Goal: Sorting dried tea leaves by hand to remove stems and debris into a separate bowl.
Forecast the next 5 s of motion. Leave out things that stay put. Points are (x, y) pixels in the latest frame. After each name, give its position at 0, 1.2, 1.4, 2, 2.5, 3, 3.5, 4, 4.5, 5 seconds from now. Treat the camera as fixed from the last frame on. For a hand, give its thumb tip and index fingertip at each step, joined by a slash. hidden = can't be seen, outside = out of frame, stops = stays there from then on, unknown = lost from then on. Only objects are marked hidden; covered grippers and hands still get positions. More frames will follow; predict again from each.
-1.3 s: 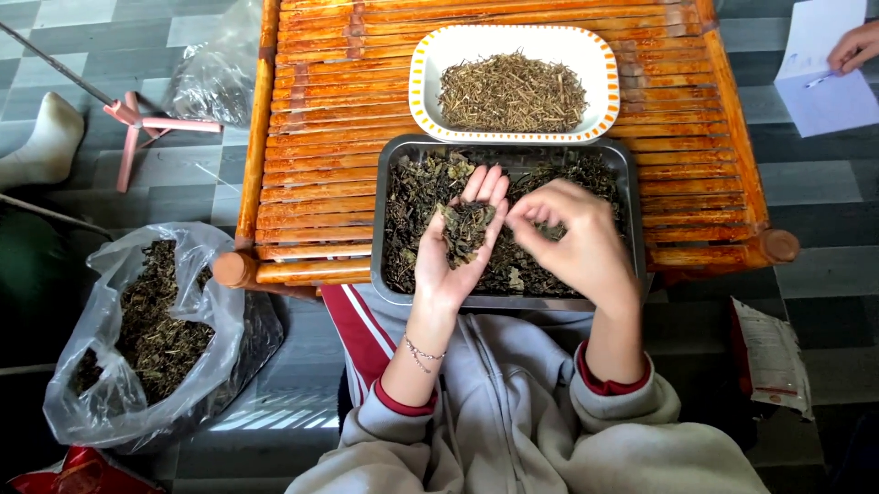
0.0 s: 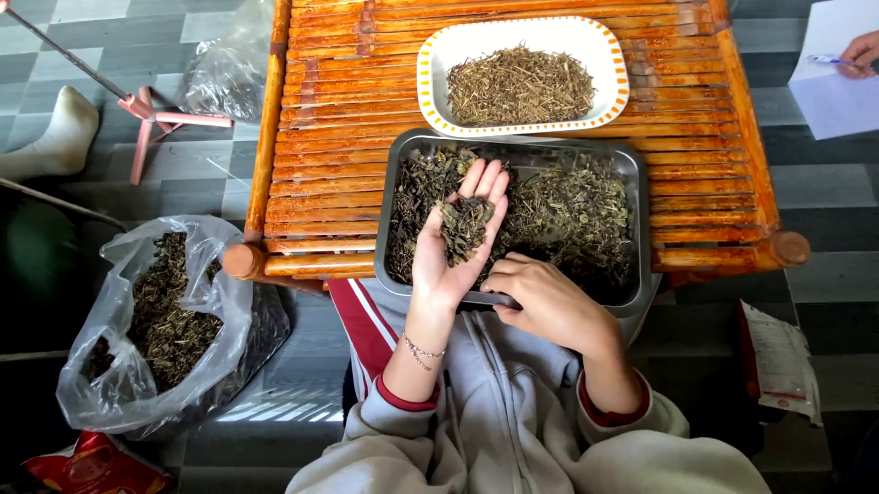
handful of dried tea leaves: (464, 226) (494, 248) (494, 247) (501, 246) (511, 252) (513, 251) (504, 242) (493, 233) stops
left hand: (456, 197)/(479, 160) (495, 217)/(525, 185) (492, 218)/(521, 187) (496, 227)/(518, 197) (503, 232)/(520, 210) (511, 224)/(530, 205) (500, 216)/(522, 192) (490, 210)/(508, 183) stops
right hand: (499, 306)/(495, 301) (514, 238)/(512, 232) (517, 235)/(515, 232) (520, 219)/(524, 212) (532, 211)/(537, 204) (548, 201)/(554, 196) (678, 129)/(691, 118) (593, 151)/(594, 125) (546, 254)/(537, 243) (512, 261)/(507, 254)

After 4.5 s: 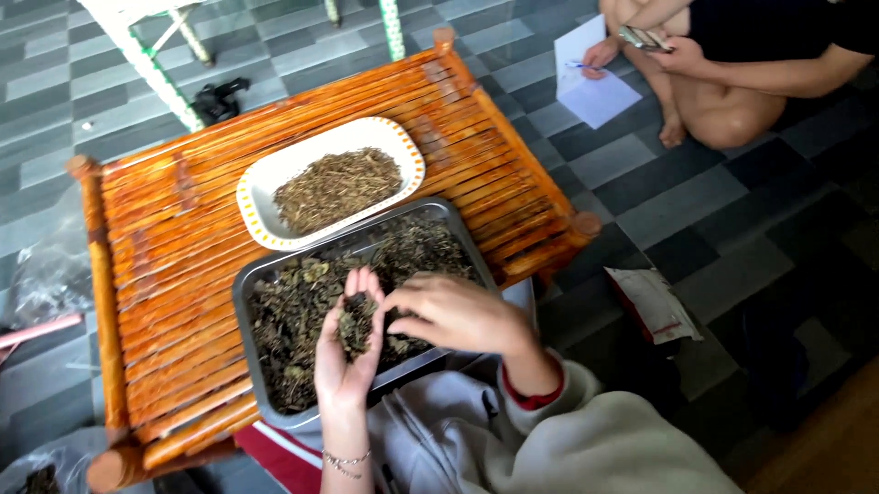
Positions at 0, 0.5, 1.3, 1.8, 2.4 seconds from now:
right hand: (390, 329)/(382, 322) (375, 344)/(371, 339) (372, 335)/(371, 338) (369, 328)/(371, 331) (371, 323)/(362, 314)

